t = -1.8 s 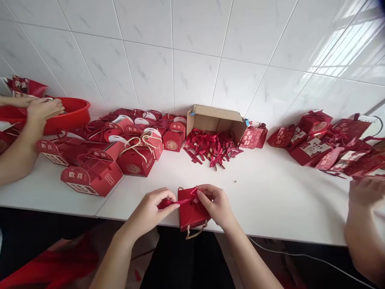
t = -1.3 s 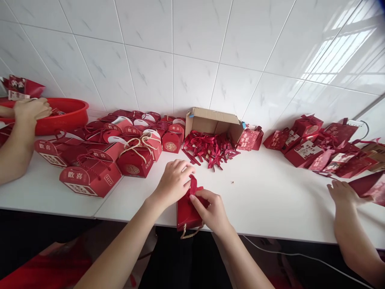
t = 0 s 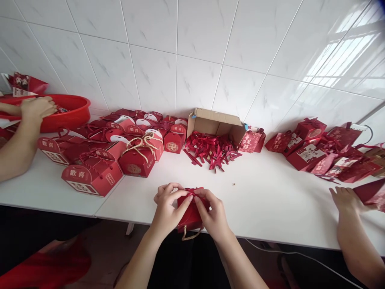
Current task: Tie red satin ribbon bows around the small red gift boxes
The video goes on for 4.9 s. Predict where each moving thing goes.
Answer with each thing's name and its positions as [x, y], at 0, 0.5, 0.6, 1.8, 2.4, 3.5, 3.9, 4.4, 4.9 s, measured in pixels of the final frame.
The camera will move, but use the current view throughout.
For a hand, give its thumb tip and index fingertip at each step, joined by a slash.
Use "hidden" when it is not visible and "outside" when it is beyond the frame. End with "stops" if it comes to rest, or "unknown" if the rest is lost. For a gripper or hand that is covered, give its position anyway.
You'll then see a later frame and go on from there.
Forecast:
red satin ribbon: [191, 194] [191, 198] [191, 198] [196, 205] [194, 209] stops
left hand: [189, 197]/[190, 197] [189, 200]/[191, 200] [189, 198]/[192, 198] [189, 204]/[192, 208] [189, 203]/[191, 208] [190, 203]/[189, 209] [194, 198]/[188, 206] [195, 204]/[183, 207] [198, 206]/[192, 211]
right hand: [197, 199]/[192, 195] [196, 208]/[189, 197] [197, 202]/[191, 199] [205, 200]/[203, 201] [200, 199]/[199, 199] [203, 204]/[195, 197] [201, 203]/[198, 206] [201, 202]/[200, 207] [203, 202]/[204, 208]

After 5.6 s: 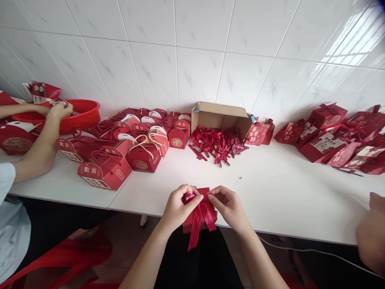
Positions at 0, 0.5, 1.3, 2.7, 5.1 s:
small red gift box with rope handle: [199, 211] [201, 212] [200, 211] [314, 156] [314, 156]
red satin ribbon: [201, 201] [202, 205] [201, 204] [323, 147] [323, 147]
small red gift box with rope handle: [143, 157] [143, 157] [143, 157] [145, 154] [177, 175]
left hand: [201, 195]/[195, 200] [203, 202]/[191, 207] [181, 190]/[187, 189] [155, 163]/[142, 153] outside
right hand: [208, 195]/[209, 200] [211, 193]/[213, 200] [210, 236]/[214, 186] [246, 197]/[252, 189] [247, 200]/[254, 194]

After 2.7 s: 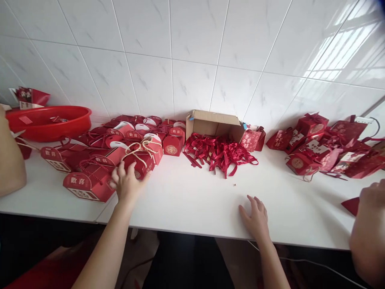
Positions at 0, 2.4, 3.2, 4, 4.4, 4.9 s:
small red gift box with rope handle: [138, 163] [172, 183] [178, 187] [173, 190] [168, 192] [169, 192]
left hand: [149, 171]/[136, 162] outside [180, 192]/[184, 187] [156, 191]/[149, 180] [166, 193]/[163, 185] [167, 194]/[163, 185]
right hand: [242, 205]/[247, 197] [243, 208]/[249, 201] [241, 206]/[244, 200] [190, 207]/[188, 190] [226, 173]/[226, 170] unknown

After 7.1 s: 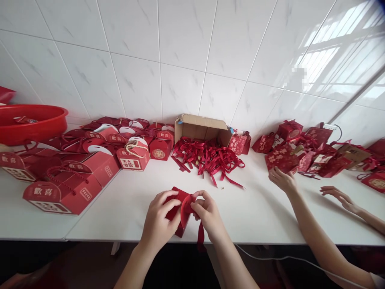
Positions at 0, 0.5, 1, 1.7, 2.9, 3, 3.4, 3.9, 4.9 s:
small red gift box with rope handle: [179, 210] [176, 211] [176, 211] [181, 215] [183, 215] stops
red satin ribbon: [199, 215] [186, 201] [211, 208] [198, 235] [202, 234] [175, 206] [185, 203] stops
left hand: [178, 205]/[182, 205] [170, 198]/[174, 194] [170, 208]/[167, 201] [167, 208]/[171, 207] [171, 203]/[169, 212] [167, 207]/[164, 216] [109, 209]/[102, 213] unknown
right hand: [192, 203]/[194, 199] [186, 202]/[183, 203] [290, 219]/[283, 218] [186, 206]/[189, 217] [178, 200]/[177, 209] [184, 198]/[180, 202] [218, 214]/[211, 218] [210, 215]/[207, 206] [237, 200]/[233, 198]

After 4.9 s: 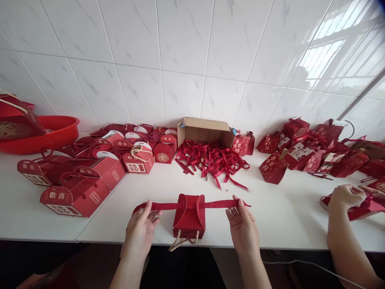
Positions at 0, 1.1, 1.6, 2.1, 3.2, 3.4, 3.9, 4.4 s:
red satin ribbon: [190, 206] [192, 199] [197, 169] [191, 188] [189, 208] stops
left hand: [155, 202]/[150, 207] [177, 164]/[185, 168] [191, 175]/[187, 190] [185, 180]/[185, 196] [139, 216]/[137, 209] [148, 213]/[146, 211] [179, 206]/[175, 200] [176, 204]/[162, 216]
right hand: [240, 202]/[236, 200] [216, 165]/[205, 175] [204, 170]/[200, 173] [206, 186]/[195, 189] [247, 212]/[245, 219] [247, 211]/[248, 204] [203, 206]/[206, 210] [206, 207]/[217, 219]

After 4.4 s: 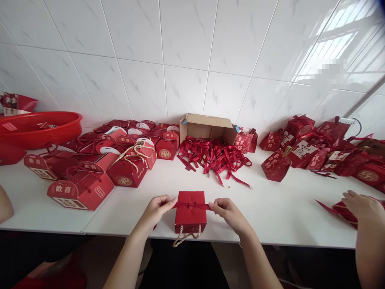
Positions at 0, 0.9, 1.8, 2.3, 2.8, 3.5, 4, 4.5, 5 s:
small red gift box with rope handle: [191, 212] [191, 212] [191, 212] [189, 214] [188, 215] [190, 215] [189, 217] [189, 217] [190, 222]
red satin ribbon: [191, 206] [196, 200] [189, 202] [191, 193] [189, 198] [190, 198] [189, 199] [190, 198] [195, 209]
left hand: [178, 199]/[165, 211] [188, 195]/[183, 181] [176, 204]/[165, 218] [188, 184]/[189, 187] [184, 204]/[179, 207] [185, 204]/[186, 187] [185, 204]/[189, 192] [185, 200]/[185, 198] [187, 204]/[190, 209]
right hand: [208, 202]/[219, 214] [200, 203]/[195, 192] [194, 198]/[191, 201] [192, 199]/[190, 210] [193, 201]/[197, 197] [194, 206]/[190, 201] [193, 206]/[191, 209] [192, 200]/[187, 204] [205, 206]/[204, 200]

